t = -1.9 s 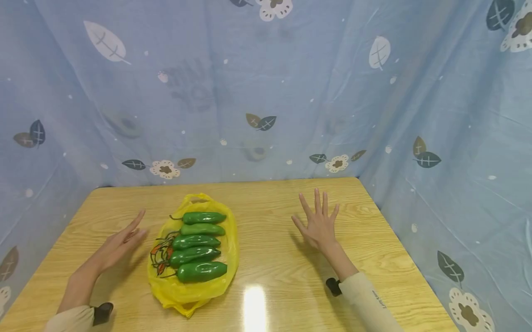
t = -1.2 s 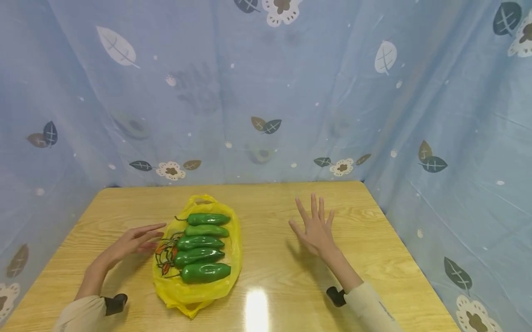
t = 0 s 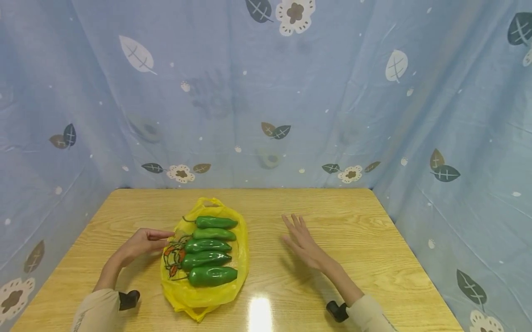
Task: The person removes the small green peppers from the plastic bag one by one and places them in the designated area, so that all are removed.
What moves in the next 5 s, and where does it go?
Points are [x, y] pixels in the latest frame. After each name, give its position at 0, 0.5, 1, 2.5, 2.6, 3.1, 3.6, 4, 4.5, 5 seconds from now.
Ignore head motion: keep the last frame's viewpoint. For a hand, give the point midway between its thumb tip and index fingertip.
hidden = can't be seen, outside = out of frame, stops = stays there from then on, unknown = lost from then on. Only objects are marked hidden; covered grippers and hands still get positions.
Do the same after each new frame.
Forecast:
right hand: [285, 227] [271, 229] [269, 231] [228, 247] [228, 249] [224, 262] [222, 267] [223, 274] [223, 278] [221, 279]

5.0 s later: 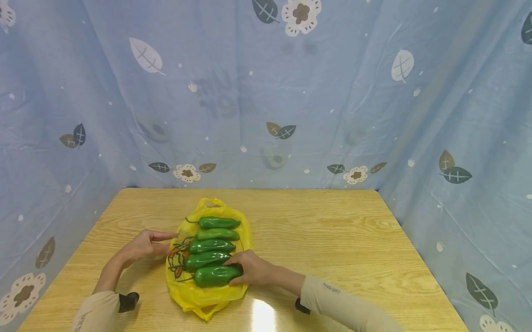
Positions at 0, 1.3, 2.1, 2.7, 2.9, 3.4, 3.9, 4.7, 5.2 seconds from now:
green pepper: [218, 276] [221, 274] [226, 263] [244, 253] [252, 249] [268, 240] [282, 231] [285, 213] [287, 200]
right hand: [225, 278] [228, 275] [235, 265] [253, 255] [261, 251] [277, 242] [291, 234] [295, 216] [296, 202]

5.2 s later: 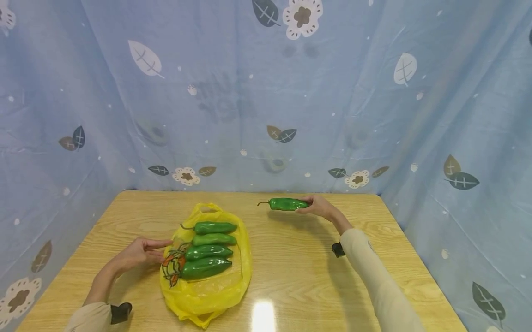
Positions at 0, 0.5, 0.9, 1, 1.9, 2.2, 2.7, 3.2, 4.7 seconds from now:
green pepper: [288, 204] [286, 207] [282, 210] stops
right hand: [297, 207] [294, 209] [292, 212] [291, 211] [296, 207] [311, 199] [314, 209] [307, 212] [224, 249]

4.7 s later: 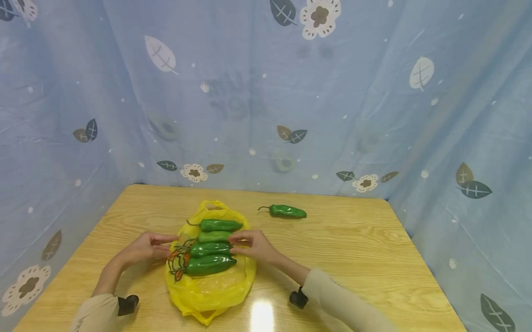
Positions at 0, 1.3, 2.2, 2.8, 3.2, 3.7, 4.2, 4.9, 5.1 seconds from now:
green pepper: [210, 265] [210, 265] [213, 266] [227, 254] [243, 246] [263, 242] [282, 239] [290, 238] [289, 236]
right hand: [230, 248] [223, 269] [222, 268] [237, 256] [252, 248] [272, 245] [290, 243] [299, 240] [298, 237]

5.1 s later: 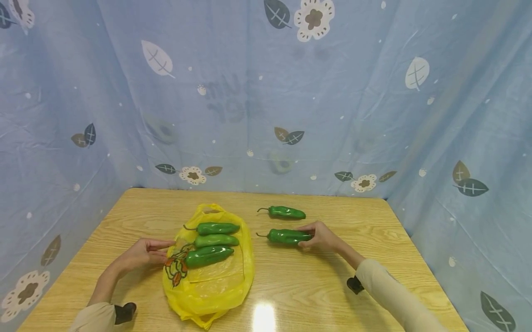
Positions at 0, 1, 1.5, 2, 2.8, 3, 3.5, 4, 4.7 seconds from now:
right hand: [297, 238] [296, 235] [295, 234] [302, 228] [315, 232] [312, 236] [295, 239] [276, 239] [252, 247]

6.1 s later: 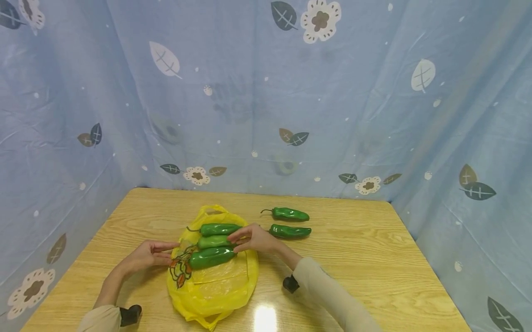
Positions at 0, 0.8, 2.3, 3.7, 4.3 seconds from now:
green pepper: [212, 257] [212, 257] [219, 256] [280, 242] [290, 250]
right hand: [231, 248] [227, 258] [227, 257] [289, 246] [299, 252]

